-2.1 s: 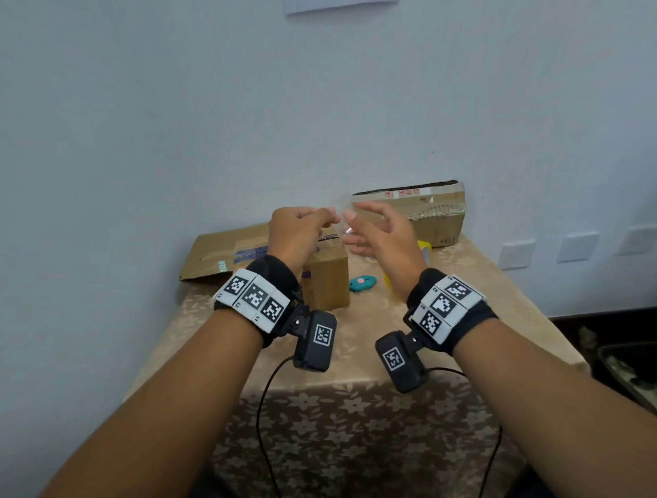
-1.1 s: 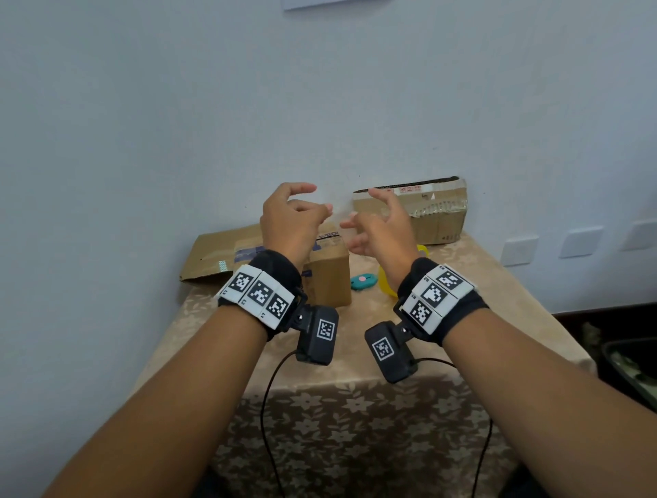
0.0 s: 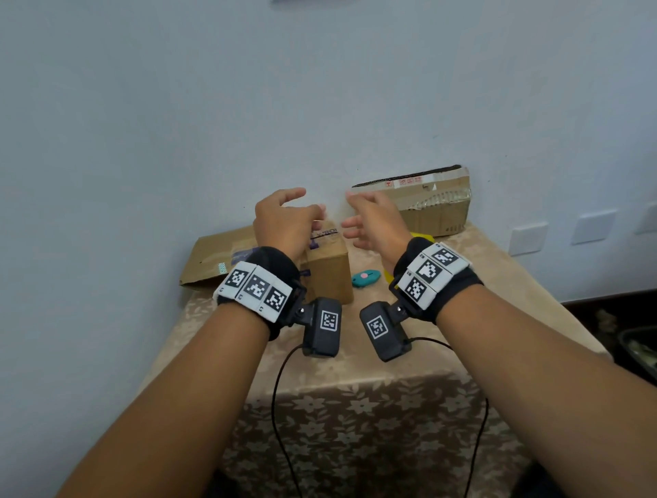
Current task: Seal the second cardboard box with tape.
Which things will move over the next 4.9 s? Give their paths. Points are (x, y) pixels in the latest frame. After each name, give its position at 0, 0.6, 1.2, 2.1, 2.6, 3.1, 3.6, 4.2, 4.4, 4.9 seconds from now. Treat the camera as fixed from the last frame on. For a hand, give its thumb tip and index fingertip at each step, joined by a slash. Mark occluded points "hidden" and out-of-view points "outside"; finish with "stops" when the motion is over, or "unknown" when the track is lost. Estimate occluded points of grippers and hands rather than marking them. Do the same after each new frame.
yellow tape roll: (416, 244) (416, 244) (416, 244) (416, 244) (416, 244) (416, 244) (416, 244) (416, 244) (416, 244) (407, 261)
strip of clear tape: (335, 218) (336, 224) (335, 234) (329, 235) (318, 237) (319, 237) (317, 235) (325, 235) hidden hidden
left hand: (321, 205)/(306, 189) (324, 206)/(310, 198) (324, 221)/(317, 209) (321, 220)/(306, 205) (293, 216)/(290, 205) (295, 215)/(299, 208) (296, 214)/(297, 205) (292, 211)/(300, 200) (318, 203)/(326, 194) (378, 227)/(380, 235)
right hand: (348, 194)/(352, 199) (346, 218)/(353, 193) (346, 233)/(341, 213) (325, 221)/(337, 233) (324, 229)/(336, 236) (331, 217)/(339, 234) (322, 224)/(335, 239) (333, 212)/(339, 215) (360, 201)/(360, 200) (420, 224)/(421, 229)

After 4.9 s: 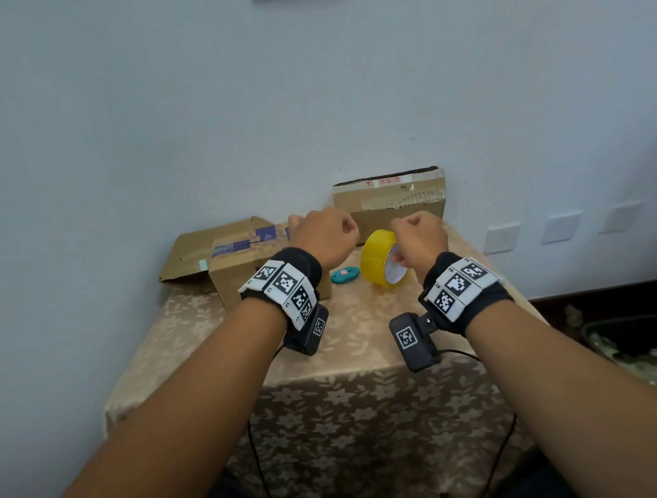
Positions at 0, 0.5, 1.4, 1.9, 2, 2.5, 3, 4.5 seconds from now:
yellow tape roll: (384, 258) (383, 257) (368, 233) (370, 246) (372, 250) (354, 253) (368, 259) (404, 269)
strip of clear tape: hidden hidden hidden hidden hidden hidden (342, 208) (370, 212)
left hand: (355, 225)/(358, 232) (367, 238)/(362, 256) (355, 223)/(351, 229) (364, 219)/(360, 225) (368, 215)/(363, 220) (336, 199)/(336, 204) (330, 179)/(330, 185) (345, 186)/(339, 172)
right hand: (397, 222)/(397, 226) (378, 227)/(381, 218) (368, 223)/(377, 190) (379, 228)/(374, 214) (378, 224)/(373, 221) (341, 235)/(337, 213) (338, 233)/(341, 234) (372, 251)/(364, 248)

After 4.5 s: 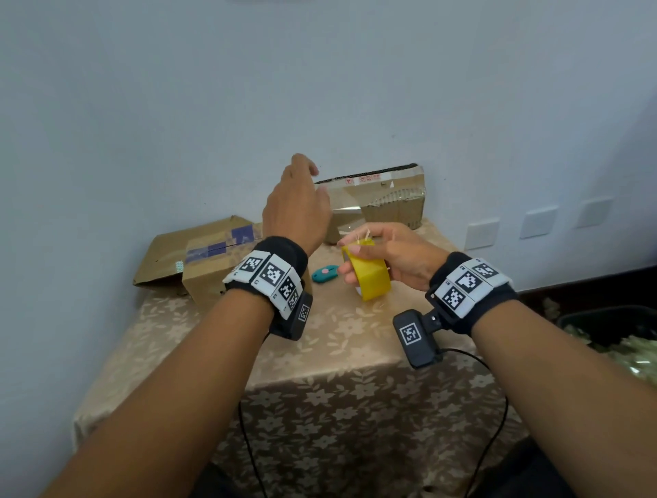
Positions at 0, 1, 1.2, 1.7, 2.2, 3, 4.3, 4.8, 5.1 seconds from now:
yellow tape roll: (369, 270) (381, 252) (384, 247) (381, 243) (371, 241) (379, 246) (367, 239) stops
small teal cutter: (325, 273) (348, 247) (352, 242) (349, 219) (352, 228) (344, 273) (345, 294) stops
left hand: (321, 185)/(316, 170) (343, 274)/(340, 268) (340, 251)/(340, 253) (349, 218)/(353, 229) (354, 215)/(356, 242) (345, 240)/(334, 224) (338, 214)/(347, 224) (342, 221)/(343, 221) (331, 199)/(340, 197)
right hand: (350, 250)/(342, 246) (364, 242)/(360, 226) (369, 239)/(366, 220) (360, 238)/(366, 212) (351, 244)/(352, 214) (365, 233)/(358, 219) (371, 231)/(353, 218) (366, 235)/(349, 224) (357, 232)/(347, 221)

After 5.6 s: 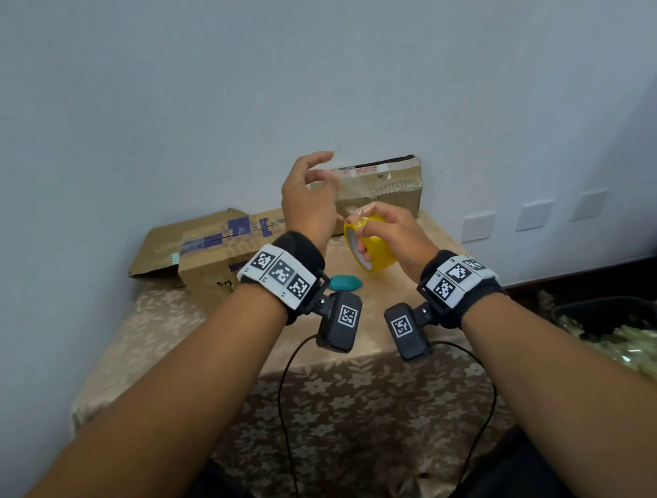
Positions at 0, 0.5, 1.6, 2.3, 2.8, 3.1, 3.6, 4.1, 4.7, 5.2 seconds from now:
yellow tape roll: (370, 244) (371, 251) (368, 260) (364, 240) (358, 249) (350, 248) (364, 219) (363, 241) (359, 229) (359, 229)
strip of clear tape: (347, 193) (346, 200) (331, 192) (327, 168) (337, 158) (328, 179) (316, 179) (303, 156) (296, 171) (270, 196)
left hand: (333, 174)/(334, 157) (341, 191)/(334, 156) (320, 186)/(308, 153) (352, 200)/(304, 135) (346, 215)/(320, 135) (343, 222)/(307, 143) (341, 212)/(289, 149) (321, 183)/(283, 132) (294, 177)/(281, 159) (236, 175)/(241, 174)
right hand: (359, 231)/(352, 227) (357, 241)/(346, 225) (340, 236)/(344, 239) (345, 230)/(346, 220) (336, 241)/(341, 229) (337, 254)/(353, 211) (350, 233)/(365, 174) (342, 238)/(363, 195) (357, 172)/(357, 184) (282, 201)/(295, 165)

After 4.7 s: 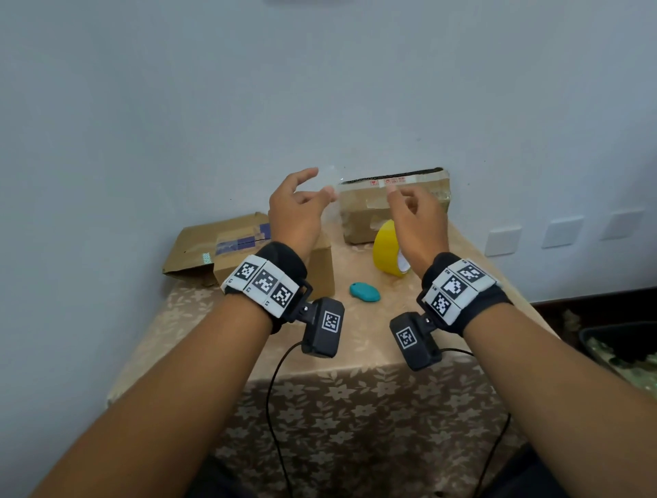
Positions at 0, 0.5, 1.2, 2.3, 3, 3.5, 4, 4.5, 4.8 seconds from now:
strip of clear tape: (331, 180) (303, 203) (269, 212) (267, 215) (267, 230) (270, 237) (262, 233) (273, 239) (273, 239)
left hand: (328, 185)/(316, 168) (274, 181)/(278, 181) (256, 198)/(248, 194) (237, 208)/(220, 195) (236, 228)/(231, 210) (244, 235)/(236, 221) (227, 229)/(230, 205) (277, 241)/(261, 219) (284, 256)/(277, 224)
right hand: (390, 183)/(388, 195) (316, 208)/(330, 175) (283, 219)/(297, 177) (296, 210)/(315, 182) (294, 220)/(309, 189) (293, 228)/(304, 197) (282, 216)/(301, 209) (302, 224)/(300, 214) (293, 223)/(299, 214)

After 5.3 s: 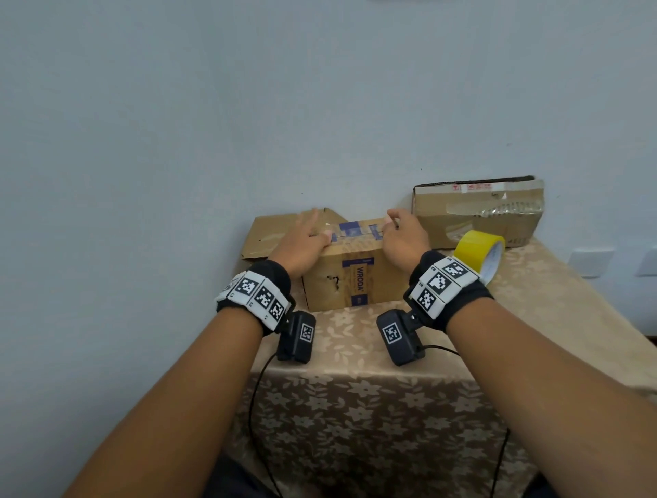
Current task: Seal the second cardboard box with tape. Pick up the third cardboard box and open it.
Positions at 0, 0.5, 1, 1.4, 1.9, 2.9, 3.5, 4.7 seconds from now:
cardboard box with blue tape: (354, 264) (356, 239) (366, 213) (373, 215) (383, 190) (356, 195) (373, 211) (335, 182)
plain brown cardboard box: (273, 234) (273, 234) (273, 234) (273, 234) (273, 234) (284, 209) (308, 200) (363, 242)
left hand: (331, 230)/(315, 207) (320, 198)/(296, 184) (331, 191)/(328, 198) (322, 229)/(314, 191) (328, 200)/(321, 175) (266, 182)/(277, 186) (278, 158)/(284, 161) (320, 156)/(318, 145)
right hand: (389, 218)/(391, 212) (398, 187)/(395, 197) (417, 166)/(419, 163) (412, 207)/(419, 165) (420, 180)/(436, 157) (368, 195)/(370, 174) (395, 198)/(398, 175) (391, 176)/(383, 158)

